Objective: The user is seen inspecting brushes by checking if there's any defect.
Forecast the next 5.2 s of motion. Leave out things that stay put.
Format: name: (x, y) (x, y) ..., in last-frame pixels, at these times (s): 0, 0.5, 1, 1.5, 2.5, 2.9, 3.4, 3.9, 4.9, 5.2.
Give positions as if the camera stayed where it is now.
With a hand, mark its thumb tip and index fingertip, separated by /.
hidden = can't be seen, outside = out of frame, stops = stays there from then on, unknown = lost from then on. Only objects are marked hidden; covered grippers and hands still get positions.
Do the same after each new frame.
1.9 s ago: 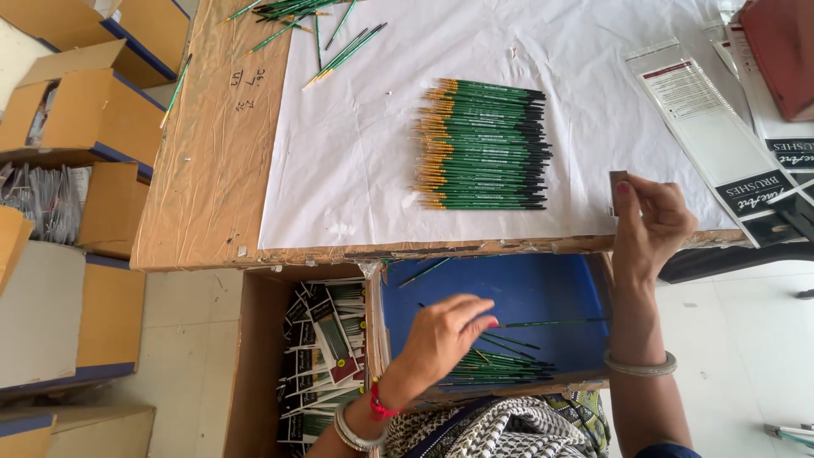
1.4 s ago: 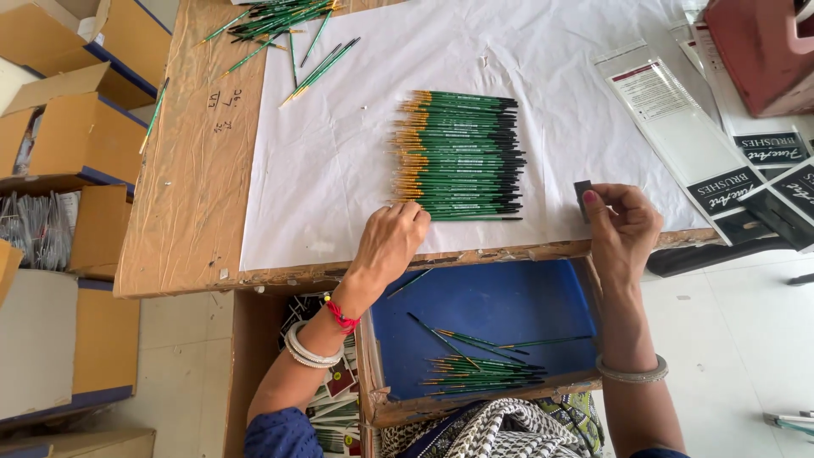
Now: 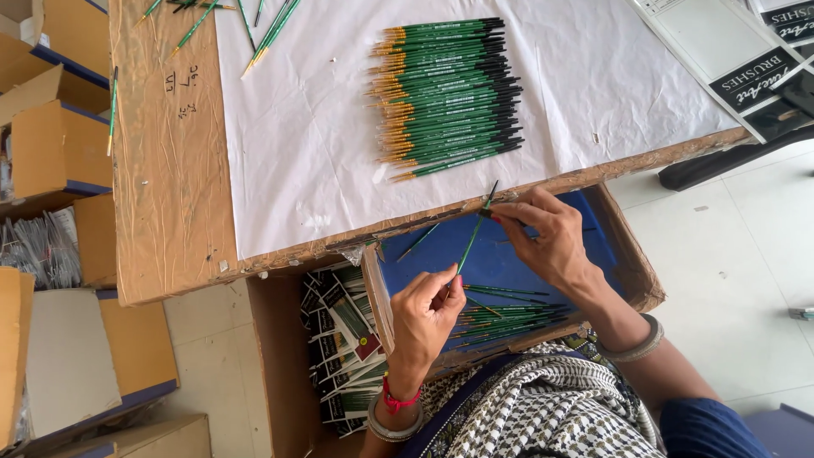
small dark metal blade: (490, 212) (483, 216) (495, 195) (502, 216) (491, 214) (484, 216) (482, 202) (481, 200) (586, 193) (588, 215)
thin green paintbrush: (472, 239) (473, 247) (473, 250) (466, 245) (463, 246) (462, 246) (457, 248) (455, 244) (464, 274) (411, 257)
thin green paintbrush: (458, 163) (458, 163) (458, 163) (458, 163) (458, 163) (458, 163) (458, 163) (458, 163) (458, 163) (446, 177)
left hand: (461, 281)/(456, 267) (463, 284)/(458, 270) (462, 285)/(456, 272) (452, 283)/(447, 270) (450, 285)/(444, 273) (448, 286)/(445, 271) (446, 284)/(441, 269) (443, 282)/(438, 269) (406, 207)/(405, 198) (383, 192)/(385, 193)
right hand: (498, 220)/(492, 206) (492, 216)/(489, 203) (500, 203)/(499, 190) (510, 222)/(512, 206) (498, 217)/(492, 203) (493, 220)/(487, 206) (491, 206)/(484, 193) (488, 209)/(483, 195) (596, 188)/(596, 183) (595, 210)/(594, 206)

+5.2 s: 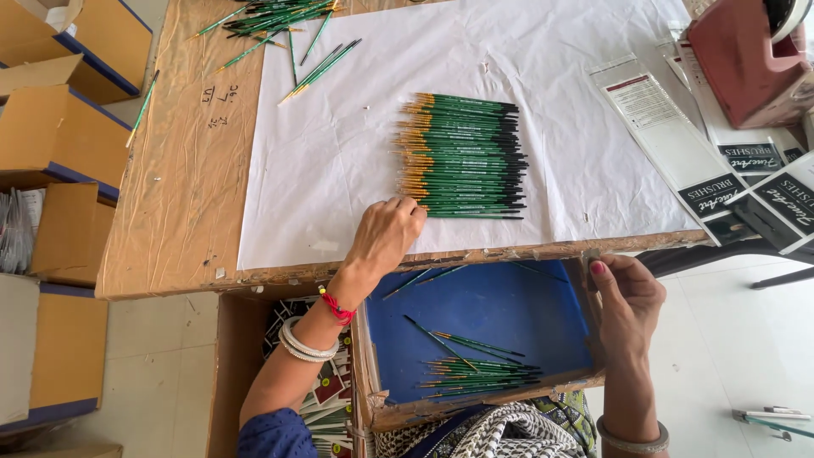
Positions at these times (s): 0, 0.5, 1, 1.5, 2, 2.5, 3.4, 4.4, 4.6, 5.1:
small dark metal blade: (590, 267) (554, 288) (512, 289) (458, 271) (454, 277) (452, 277) (449, 287) (459, 272) (455, 282) (454, 273)
thin green paintbrush: (463, 216) (463, 258) (460, 256) (451, 262) (452, 267) (451, 269) (451, 270) stops
left hand: (410, 218)/(411, 219) (439, 291)/(435, 280) (433, 301)/(435, 282) (430, 308)/(436, 286) (432, 315)/(437, 290) (431, 315)/(437, 290) (429, 316)/(436, 295) (426, 319)/(433, 299) (428, 322)/(432, 300) (430, 325)/(430, 300)
right hand: (596, 263)/(596, 260) (564, 285)/(565, 277) (520, 296)/(520, 286) (465, 276)/(462, 269) (463, 280)/(459, 273) (461, 281)/(457, 273) (458, 290)/(457, 288) (467, 277)/(463, 272) (465, 284)/(461, 280) (463, 279)/(459, 271)

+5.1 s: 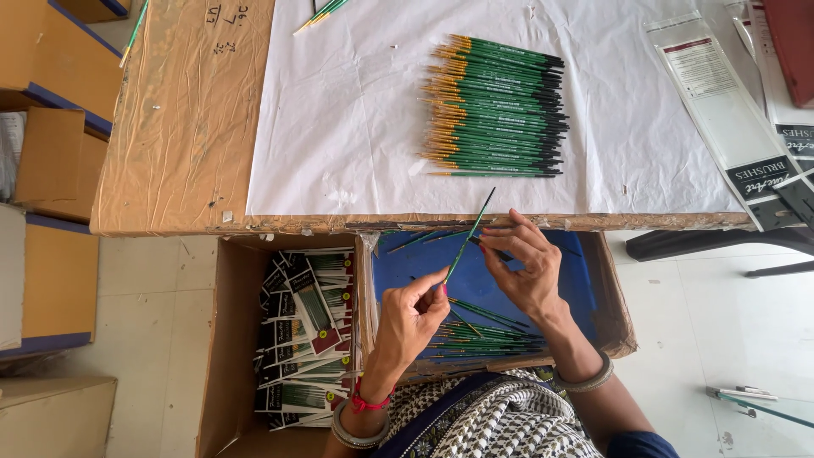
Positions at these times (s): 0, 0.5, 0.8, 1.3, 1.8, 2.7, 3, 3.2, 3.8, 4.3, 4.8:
small dark metal blade: (477, 240) (473, 247) (476, 249) (471, 254) (469, 254) (484, 238) (478, 237) (475, 238) (478, 232) (543, 186) (627, 167)
thin green paintbrush: (467, 242) (466, 243) (464, 244) (465, 244) (463, 245) (461, 242) (461, 243) (460, 243) (459, 241) (513, 288) (551, 252)
left hand: (446, 293)/(448, 266) (446, 293)/(448, 267) (444, 292)/(446, 267) (443, 294)/(447, 267) (443, 292)/(447, 267) (440, 291)/(441, 265) (441, 291)/(442, 265) (440, 291)/(441, 264) (439, 290)/(440, 265) (482, 320)/(486, 315) (470, 237)/(474, 228)
right hand: (485, 247)/(483, 238) (483, 250)/(481, 243) (484, 254)/(484, 249) (478, 260)/(479, 256) (475, 258)/(477, 254) (493, 241)/(492, 236) (487, 242)/(486, 239) (485, 243)/(483, 239) (485, 235)/(485, 231) (547, 186)/(549, 191) (634, 162)/(634, 155)

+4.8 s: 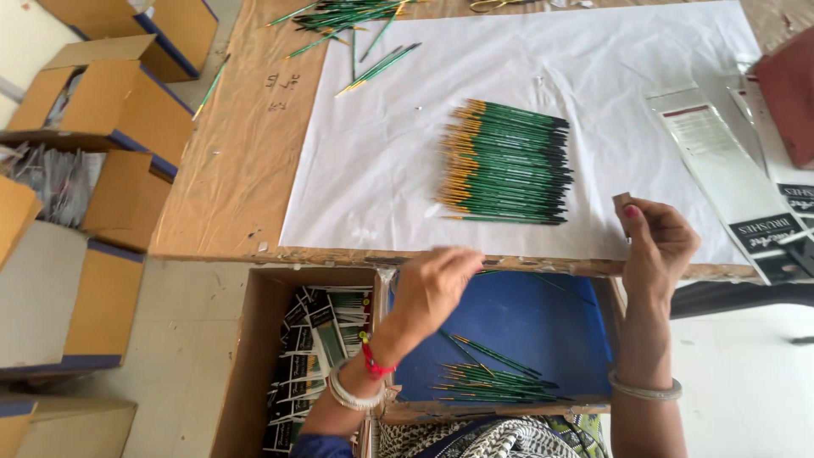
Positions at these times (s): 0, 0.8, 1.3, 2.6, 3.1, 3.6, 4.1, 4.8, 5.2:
small dark metal blade: (623, 211) (609, 218) (530, 295) (495, 273) (483, 273) (484, 268) (479, 272) stops
thin green paintbrush: (502, 220) (494, 279) (479, 281) (474, 284) (471, 286) stops
left hand: (476, 267)/(479, 259) (462, 299)/(455, 301) (453, 310)/(456, 308) (449, 316)/(452, 317) (448, 318)/(451, 319) stops
right hand: (629, 206)/(629, 201) (615, 217)/(614, 210) (540, 297)/(541, 288) (504, 277)/(502, 268) (490, 280)/(488, 271) (491, 275)/(489, 267) (485, 278)/(484, 269) (482, 274)/(484, 267) (480, 273)/(482, 266)

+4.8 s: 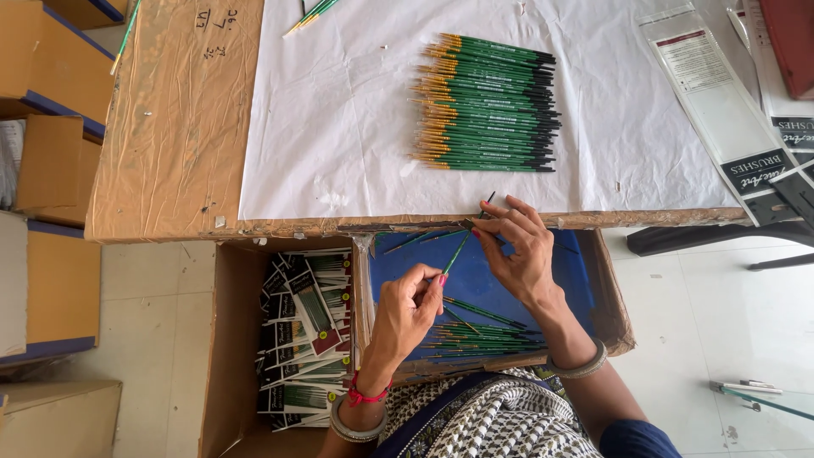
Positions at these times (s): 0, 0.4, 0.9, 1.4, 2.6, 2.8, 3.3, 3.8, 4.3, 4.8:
small dark metal blade: (469, 225) (468, 226) (472, 221) (497, 207) (466, 233) (472, 220) (608, 178) (623, 171) (623, 175) (496, 214)
thin green paintbrush: (462, 244) (461, 246) (460, 247) (462, 247) (459, 248) (460, 247) (478, 277) (518, 252) (518, 252) hidden
thin green paintbrush: (488, 168) (488, 168) (488, 168) (488, 168) (488, 168) (488, 168) (488, 168) (492, 170) (491, 231) (486, 242)
left hand: (443, 281)/(444, 282) (443, 282)/(444, 283) (443, 282)/(443, 285) (440, 282)/(439, 277) (443, 282)/(442, 280) (443, 281)/(441, 279) (451, 256)/(447, 246) (438, 167)/(442, 166) (454, 261)/(455, 246) (474, 276)/(466, 271)
right hand: (476, 229)/(478, 221) (474, 228)/(476, 220) (475, 228)/(477, 219) (504, 212)/(502, 207) (473, 234)/(472, 227) (479, 228)/(478, 221) (611, 182)/(618, 174) (632, 173)/(634, 164) (631, 175)/(635, 167) (506, 220)/(505, 210)

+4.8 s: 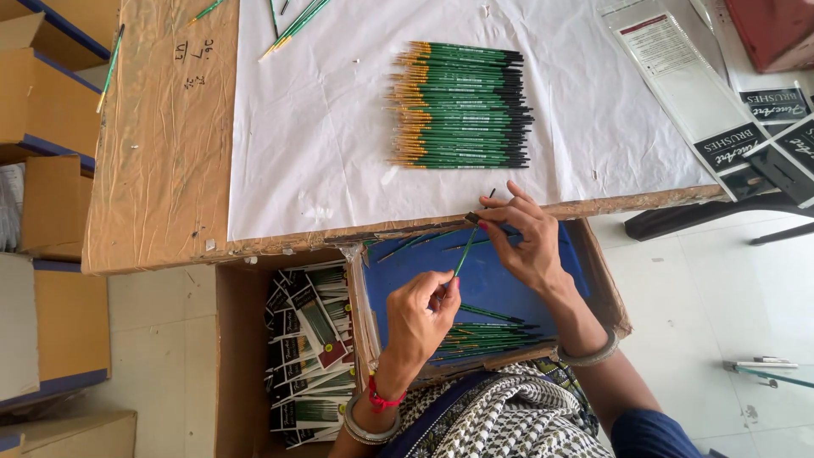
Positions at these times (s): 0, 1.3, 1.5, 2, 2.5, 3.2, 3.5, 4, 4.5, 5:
small dark metal blade: (474, 219) (470, 221) (465, 226) (469, 221) (469, 221) (467, 218) (481, 207) (589, 163) (591, 160) (595, 158)
thin green paintbrush: (468, 247) (465, 251) (464, 251) (464, 252) (464, 253) (460, 252) (463, 254) (519, 312) (495, 327) (495, 327)
thin green paintbrush: (466, 167) (466, 167) (466, 167) (466, 167) (466, 167) (466, 167) (466, 167) (466, 167) (463, 175) (480, 218)
left hand: (458, 282)/(450, 277) (464, 287)/(453, 284) (464, 287)/(454, 284) (464, 286)/(452, 283) (463, 286)/(452, 282) (457, 288)/(451, 286) (456, 289)/(450, 286) (490, 337)/(487, 323) (409, 179)/(413, 176) (424, 234)/(421, 226)
right hand: (485, 224)/(483, 214) (475, 227)/(476, 220) (472, 231)/(473, 223) (475, 227)/(476, 220) (476, 225)/(476, 218) (475, 227)/(475, 217) (488, 211)/(488, 201) (588, 168)/(591, 161) (600, 161)/(600, 153) (603, 162)/(603, 153)

